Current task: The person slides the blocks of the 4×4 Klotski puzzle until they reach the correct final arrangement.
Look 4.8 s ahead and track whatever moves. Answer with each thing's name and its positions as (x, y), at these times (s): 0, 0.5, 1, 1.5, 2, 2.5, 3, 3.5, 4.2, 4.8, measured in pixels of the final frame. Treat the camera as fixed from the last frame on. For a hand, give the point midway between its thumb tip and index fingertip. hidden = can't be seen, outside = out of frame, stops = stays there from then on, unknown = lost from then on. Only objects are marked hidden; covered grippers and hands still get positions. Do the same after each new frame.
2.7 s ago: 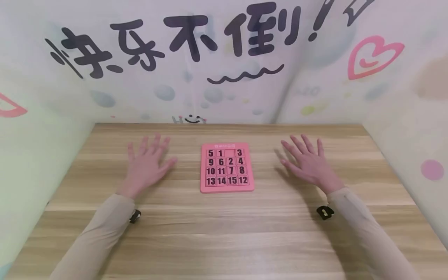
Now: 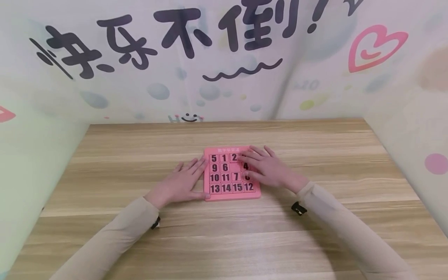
pink number 7 tile: (236, 177) (236, 177) (236, 177) (235, 177) (235, 177) (235, 174) (235, 167) stops

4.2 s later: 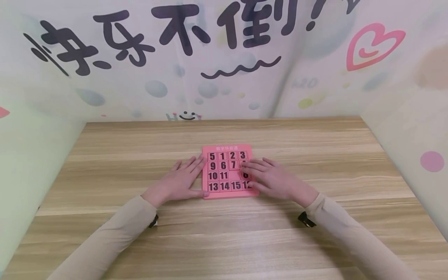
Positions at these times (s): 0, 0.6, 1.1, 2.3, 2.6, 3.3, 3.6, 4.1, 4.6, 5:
pink number 11 tile: (224, 176) (224, 176) (224, 175) (228, 175) (229, 175) (234, 175) stops
right hand: (243, 176) (237, 178) (230, 182) unknown

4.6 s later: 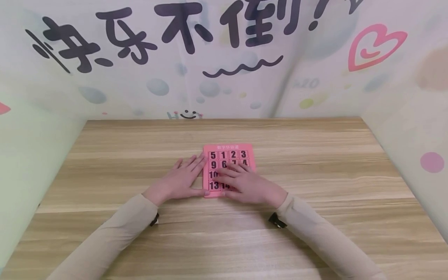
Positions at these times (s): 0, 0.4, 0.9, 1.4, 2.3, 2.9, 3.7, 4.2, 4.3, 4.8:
pink number 10 tile: (214, 175) (216, 175) (218, 175) (220, 175) (225, 175) stops
pink number 9 tile: (214, 165) (214, 165) (214, 165) (214, 165) (214, 165) (214, 165) (213, 165) (214, 166) (213, 168) (213, 175)

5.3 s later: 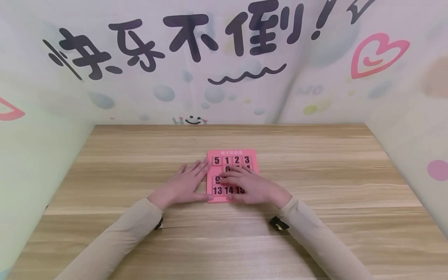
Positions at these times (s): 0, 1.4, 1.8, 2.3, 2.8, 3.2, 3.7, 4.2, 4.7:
pink number 5 tile: (217, 160) (217, 161) (217, 161) (217, 167) stops
pink number 1 tile: (227, 160) (227, 160) (227, 160) (227, 160) (227, 160) (227, 160) (225, 161) (224, 161) (217, 161)
right hand: (223, 187) (220, 165) (219, 167) (220, 174) (222, 178) (227, 173) unknown

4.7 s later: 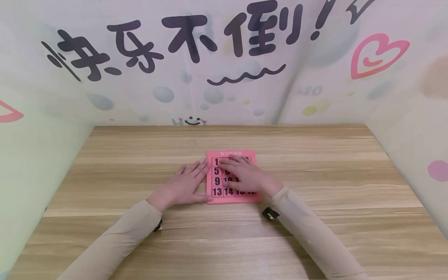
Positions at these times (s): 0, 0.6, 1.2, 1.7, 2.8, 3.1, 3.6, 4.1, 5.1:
pink number 2 tile: hidden hidden hidden (237, 161) (235, 161) (235, 161) (231, 161) (226, 161) (226, 162)
right hand: (220, 173) (223, 172) (234, 170) (240, 169) (239, 171) (238, 171) (234, 172) (230, 172) (243, 167)

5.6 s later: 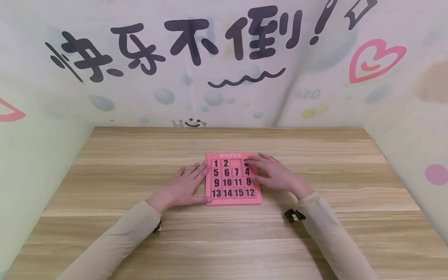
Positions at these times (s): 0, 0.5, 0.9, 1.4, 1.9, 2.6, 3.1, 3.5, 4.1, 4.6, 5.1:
pink number 3 tile: (246, 163) (246, 162) (246, 162) (243, 162) (236, 163) stops
pink number 4 tile: (247, 172) (247, 172) (247, 172) (247, 172) (247, 172) (247, 172) (247, 172) (247, 172) (247, 171) (246, 164) (246, 162)
right hand: (248, 169) (252, 171) (251, 172) (248, 172) (242, 172) (245, 173) (250, 180) (254, 182) (253, 181) (250, 176) (249, 174)

